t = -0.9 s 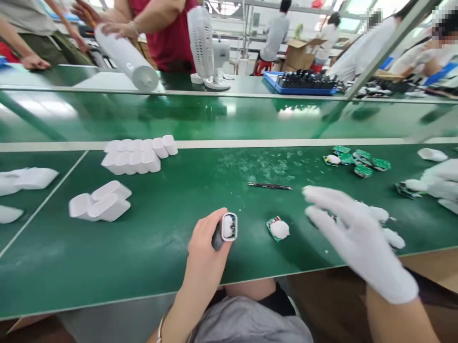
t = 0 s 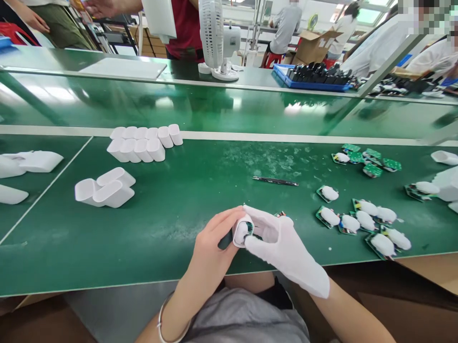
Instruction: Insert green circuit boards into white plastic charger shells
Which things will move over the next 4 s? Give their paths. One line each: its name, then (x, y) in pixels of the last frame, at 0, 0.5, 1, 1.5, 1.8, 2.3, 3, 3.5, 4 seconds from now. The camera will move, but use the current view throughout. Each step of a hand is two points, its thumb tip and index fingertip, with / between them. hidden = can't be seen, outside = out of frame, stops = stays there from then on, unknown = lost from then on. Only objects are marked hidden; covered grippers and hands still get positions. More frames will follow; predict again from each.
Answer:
charger shell with circuit board inside: (241, 232) (239, 223) (236, 223) (293, 180) (251, 217) (241, 226) stops
black tweezers: (276, 181) (276, 181) (276, 181) (276, 181) (276, 181) (270, 180) (264, 215) stops
left hand: (239, 233)/(248, 216) (239, 234)/(242, 206) (236, 231)/(233, 201) (239, 229)/(232, 202) (243, 232)/(236, 200) (242, 233)/(244, 224) stops
right hand: (241, 236)/(236, 209) (268, 215)/(258, 205) (254, 222)/(242, 213) (309, 170)/(295, 185) (265, 215)/(253, 220) (272, 184)/(266, 183) (275, 214)/(264, 212) (274, 214)/(265, 211) (272, 214)/(262, 212)

